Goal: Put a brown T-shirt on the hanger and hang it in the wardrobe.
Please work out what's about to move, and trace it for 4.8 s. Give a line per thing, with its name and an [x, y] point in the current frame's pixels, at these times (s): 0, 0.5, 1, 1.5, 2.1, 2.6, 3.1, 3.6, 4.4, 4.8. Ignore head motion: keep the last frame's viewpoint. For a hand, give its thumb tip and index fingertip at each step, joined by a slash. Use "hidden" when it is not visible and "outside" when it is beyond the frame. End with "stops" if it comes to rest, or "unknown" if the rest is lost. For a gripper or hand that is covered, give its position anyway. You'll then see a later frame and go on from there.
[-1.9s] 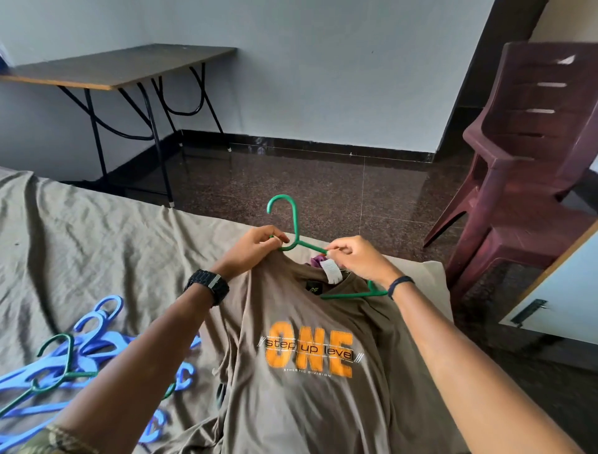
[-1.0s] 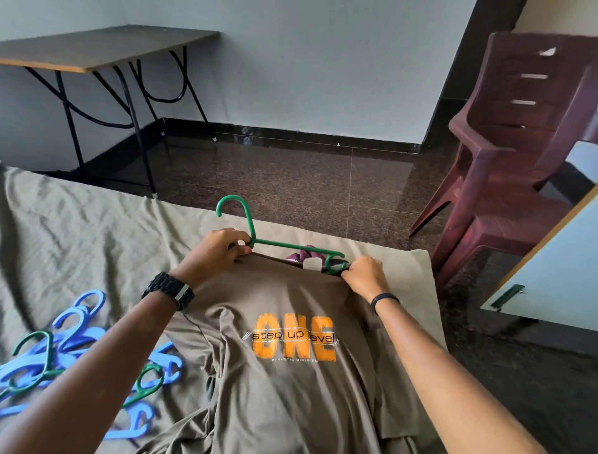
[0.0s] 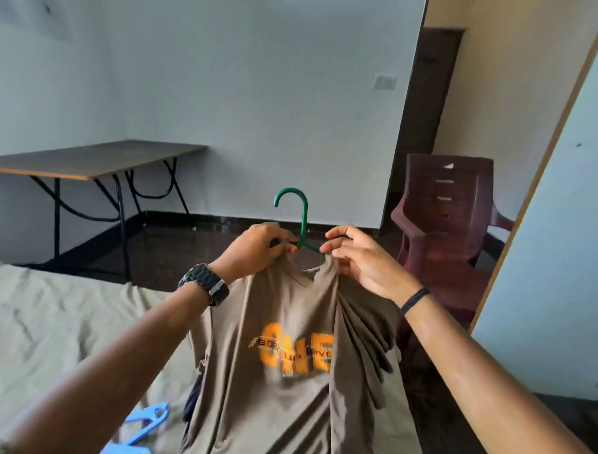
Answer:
brown T-shirt with orange print: [292, 365] [301, 311] [333, 285] [356, 267] [346, 254] [338, 245] [367, 242] [461, 202] outside hidden
green plastic hanger: [304, 246] [327, 166] [337, 116] [383, 83] [369, 56] [365, 50] [396, 36] outside outside hidden
left hand: [296, 247]/[298, 241] [318, 157]/[322, 155] [329, 112]/[335, 109] [315, 119]/[291, 130] [324, 43]/[317, 59] [321, 26]/[315, 35] [348, 23]/[342, 26] [533, 26]/outside outside unknown
right hand: [333, 254]/[328, 238] [382, 203]/[388, 194] [430, 151]/[419, 134] [448, 86]/[441, 73] [500, 91]/[490, 77] [542, 144]/[526, 136] [519, 70]/[502, 63] outside outside unknown

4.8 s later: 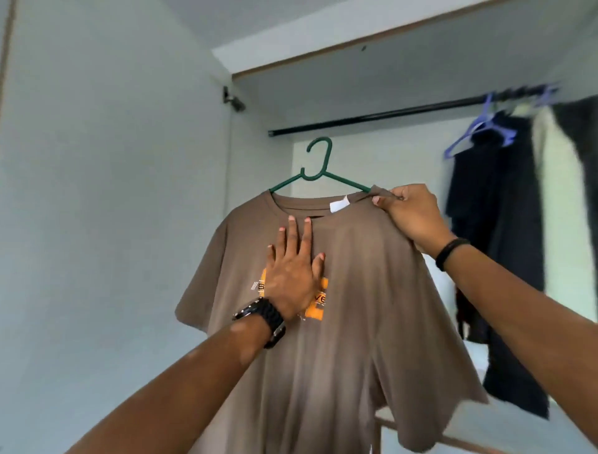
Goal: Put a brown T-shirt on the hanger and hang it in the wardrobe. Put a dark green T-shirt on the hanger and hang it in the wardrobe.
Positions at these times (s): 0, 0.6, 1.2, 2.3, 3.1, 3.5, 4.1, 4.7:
brown T-shirt with orange print: [318, 323] [458, 234] [463, 201] [470, 225] hidden hidden hidden hidden
green plastic hanger: [318, 177] [455, 146] [462, 130] [472, 163] hidden hidden hidden hidden
left hand: [320, 251]/[306, 216] [437, 221]/[433, 206] [473, 187]/[462, 174] [465, 234]/[466, 222] outside unknown
right hand: [373, 196]/[391, 210] [497, 141]/[502, 150] [487, 123]/[492, 121] [488, 233]/[488, 219] outside unknown

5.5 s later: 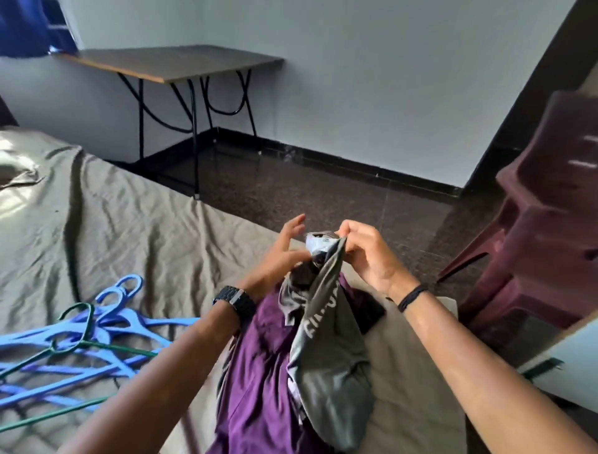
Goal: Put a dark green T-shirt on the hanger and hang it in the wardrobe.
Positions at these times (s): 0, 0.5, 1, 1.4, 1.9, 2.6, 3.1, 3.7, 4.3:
dark green T-shirt with white lettering: [327, 342] [384, 248] outside hidden hidden hidden [426, 383] [322, 381] [303, 404]
left hand: [313, 254]/[314, 224] [356, 79]/[372, 89] unknown
right hand: [341, 248]/[344, 243] [397, 150]/[410, 128] unknown

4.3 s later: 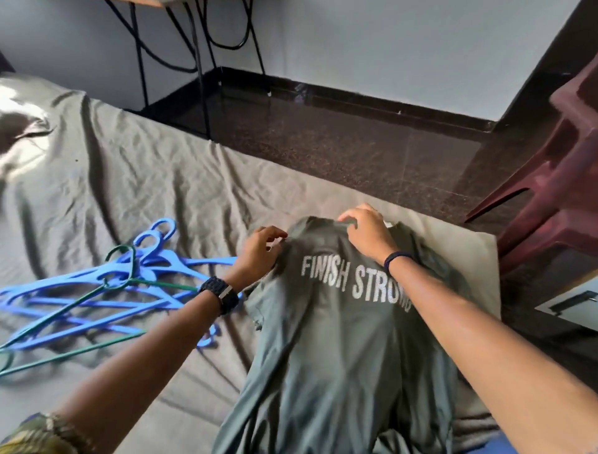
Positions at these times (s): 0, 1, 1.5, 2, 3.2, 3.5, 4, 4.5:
dark green T-shirt with white lettering: [346, 332] [348, 341] [348, 341] [361, 325] [352, 316] [355, 315] [354, 314] [356, 310]
green plastic hanger: [117, 292] [122, 296] [283, 211] [462, 223] [463, 198] [476, 193] [465, 203] [472, 189]
left hand: [276, 246]/[283, 238] [165, 322]/[143, 326] [281, 257]/[277, 251] [376, 238]/[382, 241] [323, 214]/[326, 213] [330, 205]/[323, 197] [320, 205]/[332, 208] [326, 196]/[341, 202]
right hand: [355, 226]/[339, 224] [219, 283]/[217, 280] [342, 259]/[344, 258] [465, 251]/[453, 246] [499, 212]/[484, 218] [514, 207]/[493, 213] [503, 212]/[487, 220] [509, 195]/[487, 208]

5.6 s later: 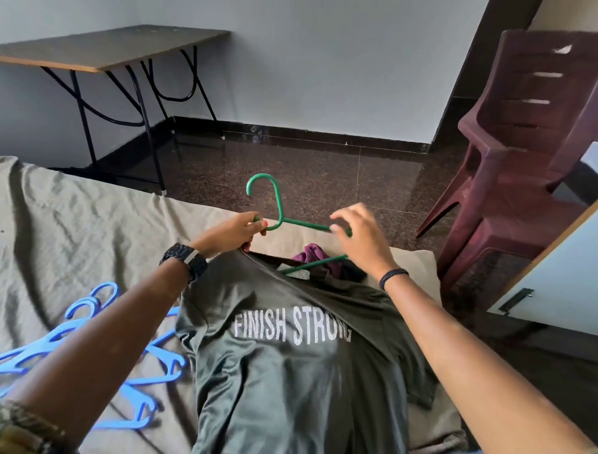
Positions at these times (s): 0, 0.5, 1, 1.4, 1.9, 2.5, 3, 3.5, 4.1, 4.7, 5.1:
dark green T-shirt with white lettering: [299, 356] [294, 359] [294, 355] [295, 348] [293, 339] [300, 319] [302, 314] [346, 272] [359, 255] [416, 234] [428, 226]
green plastic hanger: [276, 229] [266, 230] [260, 232] [264, 226] [285, 211] [304, 176] [321, 144] [375, 58] outside outside outside
left hand: [265, 222]/[263, 235] [254, 224]/[255, 234] [245, 230]/[250, 236] [248, 224]/[251, 230] [266, 209]/[266, 212] [279, 169]/[285, 176] [289, 136]/[299, 147] [291, 91]/[286, 94] outside/[322, 19] outside outside
right hand: [336, 226]/[333, 222] [327, 279]/[325, 279] [348, 263]/[349, 269] [358, 255]/[358, 260] [356, 226]/[349, 227] [378, 205]/[374, 204] [419, 126]/[393, 131] [461, 96]/[462, 110] [571, 74]/[575, 55] outside outside/[581, 34]

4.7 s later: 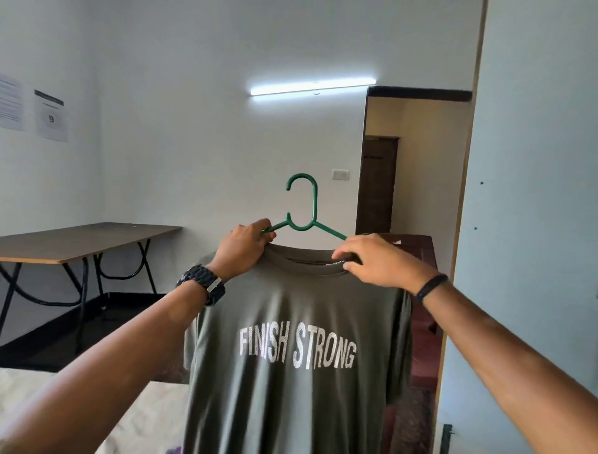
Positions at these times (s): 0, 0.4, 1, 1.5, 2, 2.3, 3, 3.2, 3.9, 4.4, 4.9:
dark green T-shirt with white lettering: [297, 360] [303, 355] [337, 327] [442, 305] [579, 209] outside outside outside hidden hidden hidden
green plastic hanger: [304, 229] [314, 224] [338, 202] [446, 194] [579, 105] outside outside outside outside outside hidden
left hand: [270, 232]/[268, 238] [279, 224]/[275, 230] [308, 206]/[305, 214] [403, 198]/[402, 201] [517, 129]/[516, 132] outside outside outside unknown
right hand: [342, 259]/[329, 254] [342, 273]/[339, 267] [402, 229]/[419, 236] [516, 219]/[527, 226] outside outside outside unknown

